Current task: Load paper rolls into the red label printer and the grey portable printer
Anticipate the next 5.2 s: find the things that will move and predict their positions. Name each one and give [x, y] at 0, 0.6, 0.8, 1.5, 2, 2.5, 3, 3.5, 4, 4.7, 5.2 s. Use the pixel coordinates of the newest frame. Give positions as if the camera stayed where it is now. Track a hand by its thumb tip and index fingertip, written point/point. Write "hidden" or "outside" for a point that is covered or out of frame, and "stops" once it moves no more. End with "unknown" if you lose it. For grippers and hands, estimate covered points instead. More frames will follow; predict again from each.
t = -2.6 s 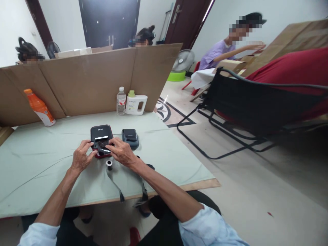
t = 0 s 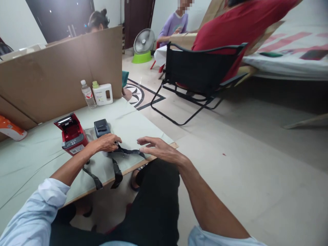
white paper roll with dark tail: [116, 143] [116, 146] [114, 147] [108, 150] stops
small paper roll with dark tail: [87, 162] [87, 162] [87, 162] [85, 162] [89, 159] [82, 165] [79, 162] [74, 163] [77, 161] [68, 148] [72, 138]
left hand: [116, 147]/[122, 145] [100, 152]/[104, 143] [91, 152]/[95, 148] [82, 170]/[85, 161] [84, 171]/[87, 160] [80, 169]/[83, 162] [74, 168]/[73, 161] [74, 167]/[73, 157] [73, 171]/[75, 159] [63, 154]/[69, 146] [67, 141]/[73, 134]
right hand: [139, 149]/[136, 145] [118, 147]/[115, 146] [117, 148]/[114, 147] [80, 168]/[83, 161] [90, 161]/[87, 159] [88, 163]/[84, 160] [82, 166]/[84, 161] [74, 168]/[77, 169] [80, 154]/[71, 169] [65, 159]/[67, 161] [70, 149]/[69, 153]

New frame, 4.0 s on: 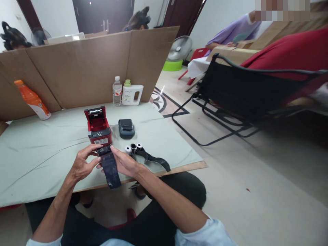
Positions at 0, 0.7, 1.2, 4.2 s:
small paper roll with dark tail: [104, 150] [97, 135] [98, 126] hidden
left hand: [99, 157]/[103, 147] [91, 139]/[98, 132] [92, 127]/[98, 123] unknown
right hand: [109, 143]/[97, 155] [97, 144]/[94, 146] [97, 136]/[96, 140] [92, 138]/[92, 144]

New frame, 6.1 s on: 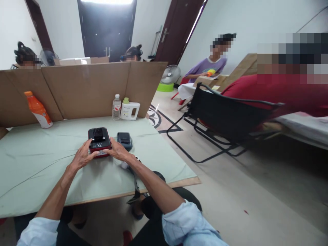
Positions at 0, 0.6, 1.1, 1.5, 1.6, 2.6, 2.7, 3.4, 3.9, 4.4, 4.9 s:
red label printer: [99, 142] [72, 146] [63, 148] stops
grey portable printer: [125, 141] [125, 141] [125, 141] [125, 141] [125, 141] [105, 143] [105, 144] stops
left hand: [97, 151]/[93, 139] [68, 156]/[63, 142] [60, 158]/[52, 144] [109, 149]/[108, 137] [115, 148]/[112, 136] [104, 154]/[101, 141] [104, 155]/[100, 141] [103, 146]/[101, 136] [98, 144]/[98, 139] [97, 142]/[98, 136] [99, 146]/[99, 136]
right hand: [103, 151]/[105, 140] [74, 155]/[79, 147] [81, 155]/[81, 148] [134, 136]/[132, 133] [133, 138]/[133, 135] [109, 146]/[108, 148] [112, 145]/[110, 144] [137, 141]/[132, 140] [120, 147]/[117, 144] [108, 152]/[109, 146] [108, 155]/[107, 146]

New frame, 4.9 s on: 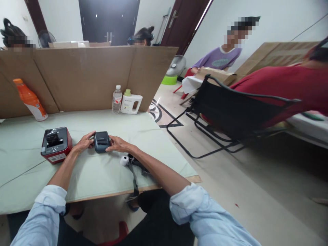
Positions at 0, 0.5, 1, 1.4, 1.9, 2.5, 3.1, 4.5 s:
grey portable printer: [101, 141] [102, 141] [103, 141] [102, 141] [102, 141] [102, 140] [102, 140] [115, 134]
left hand: [96, 141]/[96, 131] [96, 141]/[97, 131] [96, 141]/[97, 131] [95, 141]/[97, 131] [95, 139]/[97, 130] [99, 128]/[97, 131] [100, 139]/[100, 133] [118, 121]/[116, 124]
right hand: [106, 151]/[105, 142] [105, 151]/[104, 142] [105, 151]/[104, 141] [106, 151]/[105, 142] [105, 151]/[104, 142] [105, 147]/[108, 143] [113, 140]/[110, 135] [143, 135]/[138, 130]

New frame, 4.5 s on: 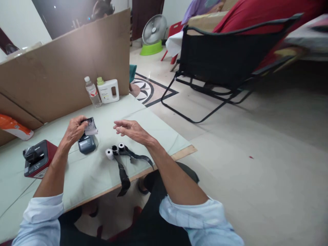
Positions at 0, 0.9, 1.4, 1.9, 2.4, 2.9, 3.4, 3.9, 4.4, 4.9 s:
thick white paper roll with dark tail: [109, 154] [109, 154] [109, 154] [100, 154] [100, 156] [100, 158] stops
thin black-core roll with dark tail: [115, 150] [115, 150] [115, 150] [115, 150] [115, 150] [114, 148] [100, 145] [94, 141] [97, 142] [80, 140]
white paper roll with short grey tail: [86, 124] [117, 132] [127, 143] stops
left hand: [87, 123]/[89, 125] [119, 136]/[123, 135] [114, 146]/[117, 140] [101, 158]/[104, 156] [96, 160]/[103, 153] [114, 152]/[118, 146] [102, 148]/[103, 143] [95, 144]/[96, 139] [92, 151]/[95, 147] [76, 145]/[78, 139]
right hand: [115, 129]/[112, 124] [127, 130]/[128, 132] [125, 143]/[129, 143] [123, 138]/[131, 141] [124, 137]/[128, 140] [124, 138]/[127, 140] [122, 134]/[120, 134] [106, 147]/[102, 136] [107, 133]/[100, 141] [85, 148]/[82, 144]

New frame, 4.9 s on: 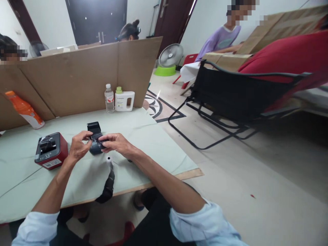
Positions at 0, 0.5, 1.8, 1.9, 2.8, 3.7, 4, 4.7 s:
left hand: [90, 141]/[93, 136] [90, 140]/[94, 136] [92, 133]/[89, 125] [91, 133]/[90, 125] [95, 154]/[93, 138] [96, 155]/[93, 139] [95, 155]/[92, 138] [96, 155]/[91, 136]
right hand: [101, 145]/[98, 141] [96, 144]/[96, 143] [95, 149]/[94, 149] [95, 150]/[94, 150] [97, 153]/[98, 154] [107, 146]/[100, 140] [107, 146]/[99, 139] [107, 144]/[101, 136]

